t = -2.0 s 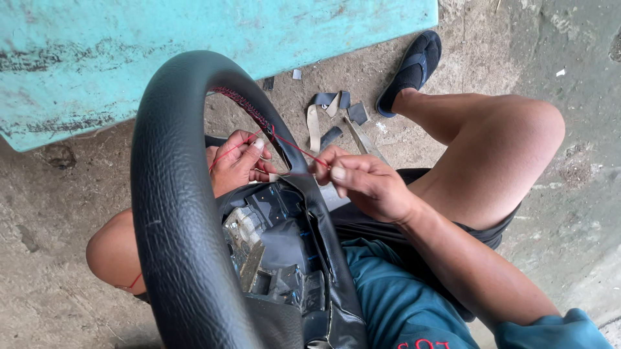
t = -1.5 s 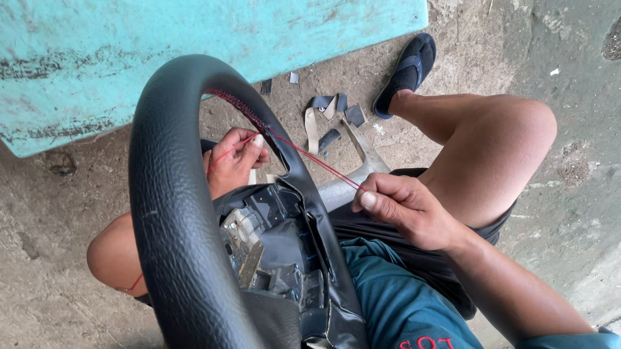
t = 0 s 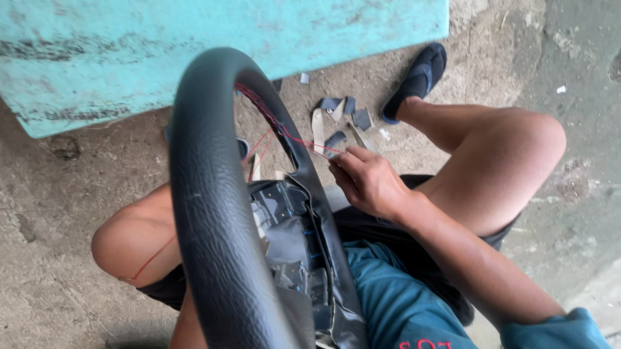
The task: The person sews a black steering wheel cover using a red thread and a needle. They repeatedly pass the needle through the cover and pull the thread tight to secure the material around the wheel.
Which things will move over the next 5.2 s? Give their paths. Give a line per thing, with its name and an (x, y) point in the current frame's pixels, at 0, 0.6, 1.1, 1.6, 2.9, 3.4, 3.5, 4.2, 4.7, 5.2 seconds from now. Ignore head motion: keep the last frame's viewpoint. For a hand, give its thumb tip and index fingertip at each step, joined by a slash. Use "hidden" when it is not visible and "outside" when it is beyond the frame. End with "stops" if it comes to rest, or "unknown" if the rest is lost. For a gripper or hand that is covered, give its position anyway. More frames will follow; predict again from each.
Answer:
curved metal needle: (320, 155) (318, 142) (317, 131) (320, 134) hidden (269, 123) (268, 129) (257, 126) (278, 133) (300, 139)
red thread: (291, 139) (253, 154) (246, 153) (245, 151) hidden (252, 109) (245, 111) (242, 123) (266, 135) (304, 174)
left hand: (235, 159)/(237, 155) (226, 159)/(231, 156) (189, 196)/(200, 192) (187, 223)/(202, 219) (217, 133)/(229, 129) (228, 144)/(237, 142) (227, 147)/(236, 143) (229, 136)/(227, 145) (238, 139)/(231, 147) (271, 144)/(271, 141)
right hand: (335, 174)/(334, 166) (315, 154)/(302, 142) (323, 144)/(316, 135) (329, 144)/(323, 134) (260, 140)/(264, 148) (271, 131)/(265, 136) (278, 128)/(274, 134) (273, 131)/(263, 134) (403, 97)/(390, 110) (363, 151)/(358, 150)

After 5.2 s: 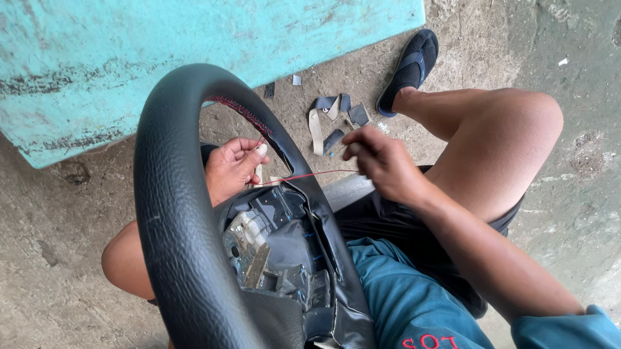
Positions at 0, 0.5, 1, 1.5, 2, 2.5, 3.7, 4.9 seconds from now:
curved metal needle: (283, 141) (303, 146) (272, 142) (272, 146) (274, 145) (273, 144) (273, 140) (277, 132)
red thread: (296, 176) (287, 176) (279, 178) (278, 181) (275, 182) (276, 181) (276, 180) (279, 176)
left hand: (262, 150)/(262, 147) (266, 152)/(268, 153) stops
right hand: (351, 148)/(347, 147) (309, 147)/(314, 144) (300, 162)/(285, 147) (298, 169)/(284, 150) (294, 172)/(282, 150) (292, 169)/(283, 151) (288, 162)/(283, 148) (284, 137)/(282, 116)

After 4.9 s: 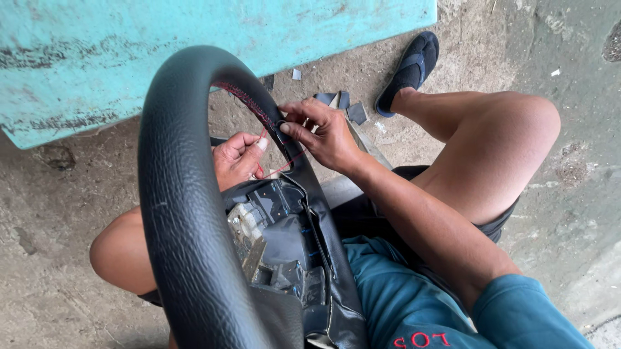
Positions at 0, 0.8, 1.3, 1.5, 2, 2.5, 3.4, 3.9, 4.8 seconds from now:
curved metal needle: (279, 123) (273, 127) (521, 126) (507, 199) (487, 182) (487, 182) hidden hidden (533, 334)
red thread: (278, 170) (275, 175) (382, 127) (382, 160) (429, 177) (417, 169) (244, 160) (317, 184) (386, 205)
left hand: (264, 147)/(266, 149) (266, 148)/(267, 153) (262, 143)/(267, 145) (265, 154)/(267, 155) (265, 142)/(265, 139) (262, 143)/(266, 144) (213, 175)/(216, 177) (213, 177)/(221, 176) (228, 171)/(245, 169)
right hand: (285, 129)/(283, 109) (278, 136)/(276, 129) (539, 140)/(544, 143) (529, 198)/(542, 202) (289, 141)/(293, 108) (282, 130)/(290, 137) (320, 194)/(318, 186) (399, 280)/(390, 263) (547, 320)/(524, 304)

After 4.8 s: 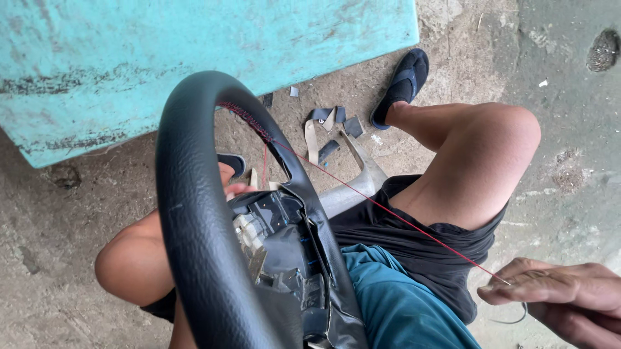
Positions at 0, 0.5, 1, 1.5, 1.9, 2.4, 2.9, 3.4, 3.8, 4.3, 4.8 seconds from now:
curved metal needle: (518, 318) (495, 310) (470, 302) (337, 184) (292, 143) (285, 140) (279, 140) stops
red thread: (378, 205) (405, 219) (369, 221) (293, 144) (275, 136) (277, 134) stops
left hand: (228, 178)/(244, 176) (242, 158)/(263, 161) (256, 150)/(261, 150) (251, 148)/(257, 152) (255, 153)/(262, 151) (258, 153)/(265, 147) (258, 154)/(266, 147) (258, 154)/(266, 147) (260, 157)/(267, 147) stops
right hand: (536, 308)/(511, 292) (552, 305)/(529, 296) (489, 307)/(478, 298) (367, 197)/(371, 191) (295, 145)/(301, 142) (289, 144)/(296, 144) (283, 145)/(291, 144) stops

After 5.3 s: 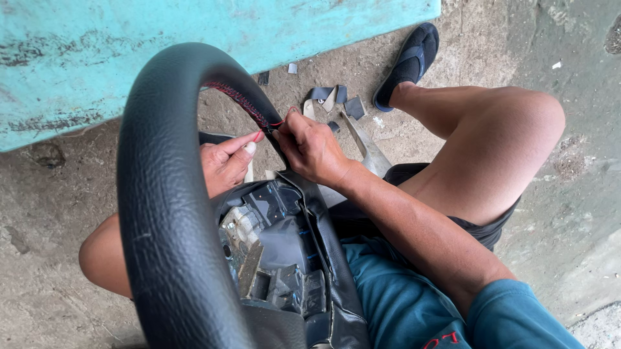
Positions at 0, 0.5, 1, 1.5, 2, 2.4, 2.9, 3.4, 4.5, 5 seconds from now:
curved metal needle: (272, 131) (269, 131) (263, 130) (267, 134) (264, 133) (256, 131) (258, 131) (255, 131) (225, 177) hidden
red thread: (276, 124) (273, 125) (267, 124) (271, 127) (269, 126) (271, 125) (277, 125) (272, 124) (254, 136) (241, 156)
left hand: (252, 151)/(261, 136) (246, 140)/(257, 131) (246, 138)/(259, 127) (242, 145)/(256, 127) (260, 140)/(263, 128) (254, 147)/(252, 150) (255, 137)/(253, 141) (256, 139)/(252, 138) (224, 158)/(213, 149) (164, 318)/(167, 311)
right hand: (278, 135)/(289, 133) (275, 137)/(287, 135) (272, 137)/(281, 134) (276, 144)/(280, 138) (277, 139)/(281, 134) (275, 152)/(281, 138) (298, 134)/(293, 114) (288, 130)/(289, 121) (295, 128)/(298, 138) (300, 130)/(298, 121)

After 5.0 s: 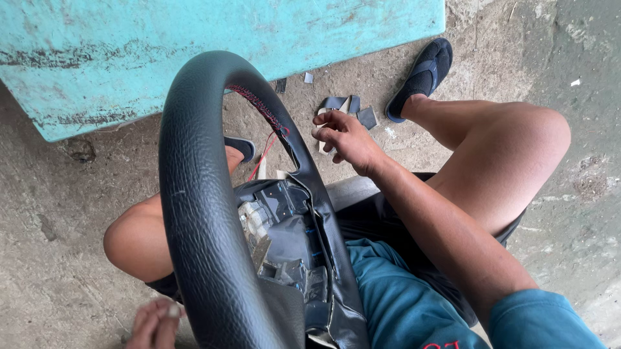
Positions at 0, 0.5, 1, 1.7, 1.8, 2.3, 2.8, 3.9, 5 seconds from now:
curved metal needle: hidden hidden hidden hidden hidden (376, 81) (439, 132) (292, 142) (292, 142)
red thread: (262, 158) (269, 154) (277, 146) (242, 122) (239, 119) (287, 148) (316, 172) (294, 173) (283, 174)
left hand: (181, 301)/(184, 296) (185, 236)/(186, 231) (267, 143)/(280, 148) (190, 121)/(199, 107) (179, 119)/(186, 111) (207, 136)/(214, 143) (278, 141)/(279, 141) (282, 146)/(285, 146) (282, 147)/(286, 147)
right hand: (318, 135)/(317, 127) (324, 132)/(323, 130) (338, 125)/(336, 122) (232, 164)/(228, 164) (231, 164)/(243, 166) (365, 119)/(356, 111) (463, 130)/(462, 116) (318, 161)/(305, 146) (308, 167)/(301, 149)

